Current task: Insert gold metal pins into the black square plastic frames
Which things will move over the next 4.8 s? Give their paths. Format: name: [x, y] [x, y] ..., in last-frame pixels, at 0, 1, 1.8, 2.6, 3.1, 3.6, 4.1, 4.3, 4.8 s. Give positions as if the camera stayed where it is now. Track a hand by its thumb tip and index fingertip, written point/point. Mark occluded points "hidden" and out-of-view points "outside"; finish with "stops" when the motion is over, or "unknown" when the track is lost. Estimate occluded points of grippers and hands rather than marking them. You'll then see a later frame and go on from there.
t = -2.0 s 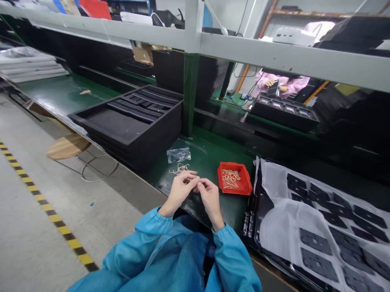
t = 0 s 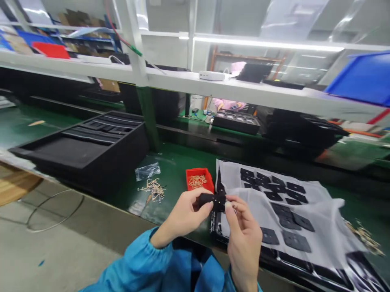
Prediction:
black square plastic frame: [211, 201] [173, 203] [169, 212] [175, 235] [197, 232] hidden hidden hidden hidden
left hand: [211, 204]/[215, 201] [171, 195]/[180, 203] [167, 204]/[172, 217] [164, 253]/[176, 240] [185, 237]/[195, 242] [191, 144]/[188, 140] [160, 183]/[159, 181] [169, 183]/[167, 181] [167, 182]/[171, 188]
right hand: [228, 206]/[227, 208] [180, 200]/[182, 202] [185, 213]/[183, 204] [187, 243]/[195, 232] [206, 234]/[201, 235] [205, 207]/[202, 211] [153, 226]/[152, 236] [153, 230]/[153, 241] [169, 198]/[169, 196]

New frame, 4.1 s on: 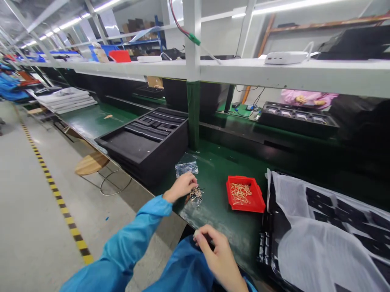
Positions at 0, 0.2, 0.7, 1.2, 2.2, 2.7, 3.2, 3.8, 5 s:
black square plastic frame: outside outside outside outside outside outside outside outside [249, 227]
small gold metal pin: hidden hidden [212, 201] [214, 205] [221, 206] [218, 214] [224, 214] outside [261, 228]
left hand: [199, 184]/[198, 181] [209, 185]/[206, 182] [215, 189]/[216, 195] [218, 193]/[218, 197] [222, 197]/[215, 191] [198, 188]/[200, 192] [220, 206]/[224, 199] outside [261, 233]/[257, 234]
right hand: [197, 233]/[195, 242] [198, 238]/[196, 248] [214, 207]/[213, 203] [218, 211]/[211, 207] [218, 213]/[213, 212] [226, 225]/[220, 222] [229, 216]/[228, 209] outside [264, 229]/[263, 235]

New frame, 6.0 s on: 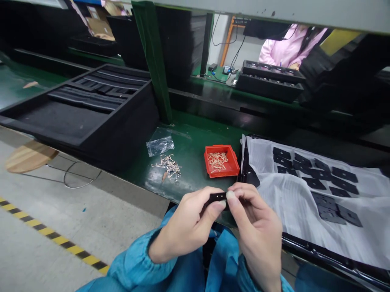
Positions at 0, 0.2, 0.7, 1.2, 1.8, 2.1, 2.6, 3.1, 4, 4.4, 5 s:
black square plastic frame: [216, 201] [222, 205] [230, 206] [246, 225] [288, 270] [290, 284] [281, 271] [256, 257] [251, 268] [245, 268] [238, 258]
left hand: [223, 202]/[231, 200] [216, 196]/[228, 201] [217, 195]/[222, 210] [224, 211]/[231, 227] [243, 259]/[254, 257] [244, 274]/[254, 267] [244, 278]/[256, 273] [243, 268]/[251, 270] [226, 248]/[240, 264] [225, 235]/[232, 253] [221, 234]/[226, 247]
right hand: [229, 197]/[229, 200] [228, 199]/[228, 201] [233, 209]/[256, 182] [247, 219]/[252, 210] [270, 256]/[294, 263] [279, 275]/[282, 281] [265, 261]/[269, 273] [247, 252]/[262, 265] [252, 247]/[251, 239] [247, 240]/[240, 243] [236, 231]/[234, 234]

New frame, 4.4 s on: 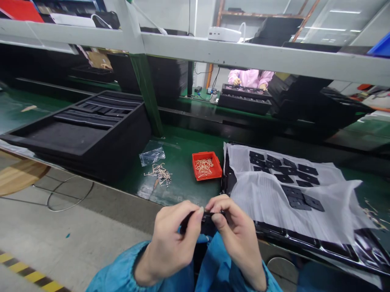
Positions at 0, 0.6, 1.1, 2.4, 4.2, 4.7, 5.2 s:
black square plastic frame: [206, 223] [202, 221] [203, 223] [200, 219] [208, 239] [212, 247] [225, 255]
left hand: [198, 211]/[204, 224] [197, 212]/[200, 222] [199, 226]/[203, 233] [192, 213]/[198, 217] [200, 242]/[213, 240] [200, 243]/[210, 237] [210, 256]/[228, 238]
right hand: [214, 213]/[212, 219] [208, 208]/[209, 214] [210, 234]/[214, 231] [210, 215]/[216, 221] [221, 247]/[231, 237] [219, 252]/[214, 260] [249, 264]/[253, 265]

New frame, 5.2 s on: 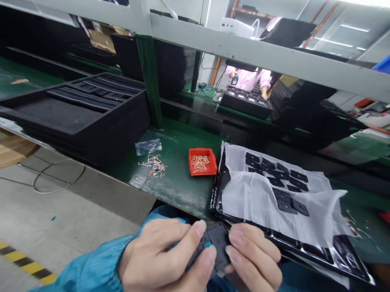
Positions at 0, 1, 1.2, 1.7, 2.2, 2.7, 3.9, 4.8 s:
black square plastic frame: [213, 246] [196, 128] hidden hidden hidden hidden hidden hidden
left hand: [198, 245]/[219, 228] [199, 125]/[196, 123] [200, 125]/[198, 121] [159, 162]/[159, 161] [156, 145]/[157, 144] [153, 144]/[155, 145] [151, 145]/[152, 148] [155, 148]/[153, 153]
right hand: [235, 256]/[239, 257] [199, 222]/[194, 216] unknown

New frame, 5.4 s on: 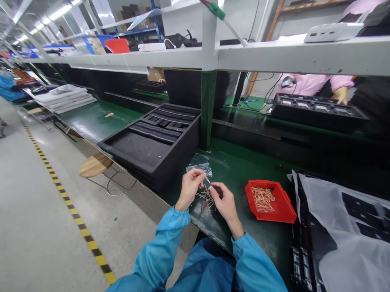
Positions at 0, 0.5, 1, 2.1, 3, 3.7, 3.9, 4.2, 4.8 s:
black square plastic frame: hidden hidden hidden outside outside [376, 287] [361, 282] [359, 290] outside
small gold metal pin: [207, 183] [207, 186] [209, 189] [257, 210] hidden [324, 247] hidden hidden hidden
left hand: [207, 174]/[204, 175] [209, 178]/[204, 180] [210, 180]/[205, 182] [242, 199]/[246, 201] outside [309, 253]/[321, 247] [306, 255]/[320, 247] [308, 262]/[321, 252] [309, 263]/[327, 261]
right hand: [210, 187]/[209, 186] [212, 190]/[208, 192] [212, 192]/[208, 196] [260, 218]/[257, 208] [261, 247]/[259, 241] [330, 252]/[318, 245] [327, 254]/[316, 245] [326, 256]/[317, 251] [347, 275]/[338, 274]

